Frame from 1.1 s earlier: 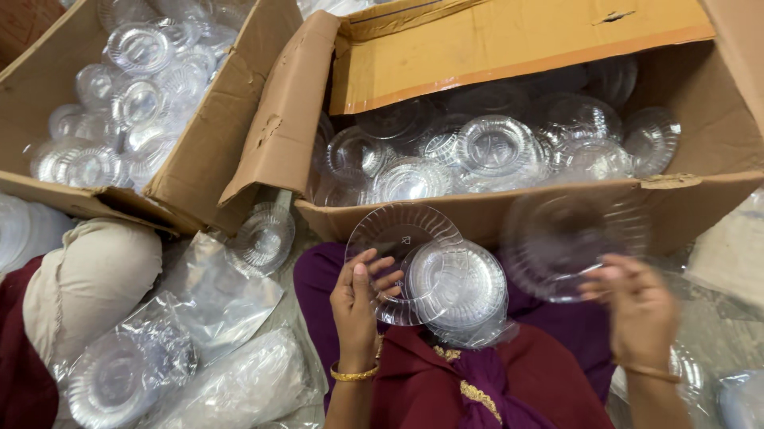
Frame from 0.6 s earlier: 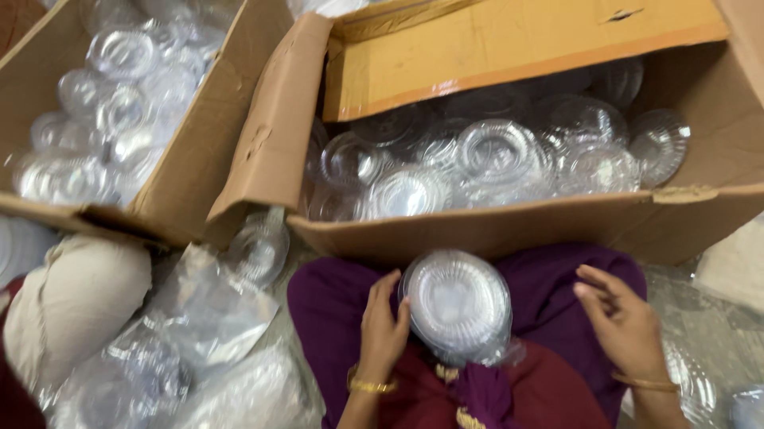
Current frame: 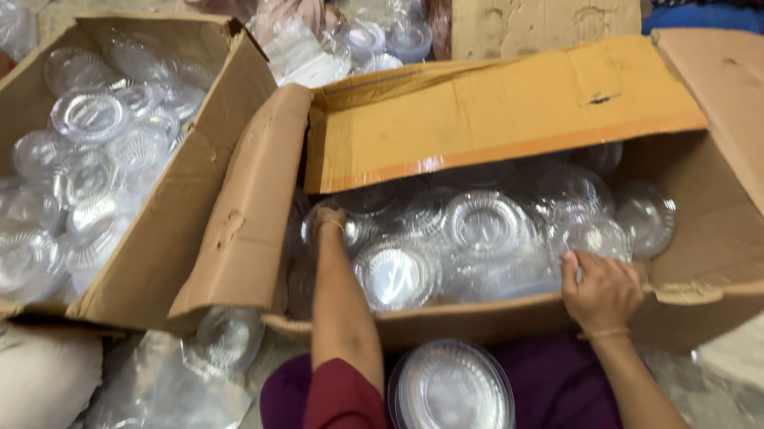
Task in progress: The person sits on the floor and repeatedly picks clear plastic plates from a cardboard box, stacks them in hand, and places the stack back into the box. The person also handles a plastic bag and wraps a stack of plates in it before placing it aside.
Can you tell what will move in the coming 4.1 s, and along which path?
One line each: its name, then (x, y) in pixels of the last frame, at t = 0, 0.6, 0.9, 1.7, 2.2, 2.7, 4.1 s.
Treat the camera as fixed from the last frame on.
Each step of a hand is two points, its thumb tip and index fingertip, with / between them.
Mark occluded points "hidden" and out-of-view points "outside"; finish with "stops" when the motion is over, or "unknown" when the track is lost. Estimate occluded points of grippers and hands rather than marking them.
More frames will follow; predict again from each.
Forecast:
bunch of clear plastic plates: hidden (466, 215) (465, 351) (450, 379) (456, 389) (467, 402) (453, 417)
left hand: (353, 195)/(338, 198) (424, 211)/(424, 187) (414, 348)/(401, 329) (376, 394)/(376, 361) (367, 404)/(370, 360) (377, 405)/(370, 368) (378, 393)/(381, 366)
right hand: (567, 253)/(568, 255) (560, 246)/(567, 248) (545, 337)/(538, 308) (530, 346)/(523, 322) (521, 350)/(508, 334) (535, 364)/(527, 347) outside

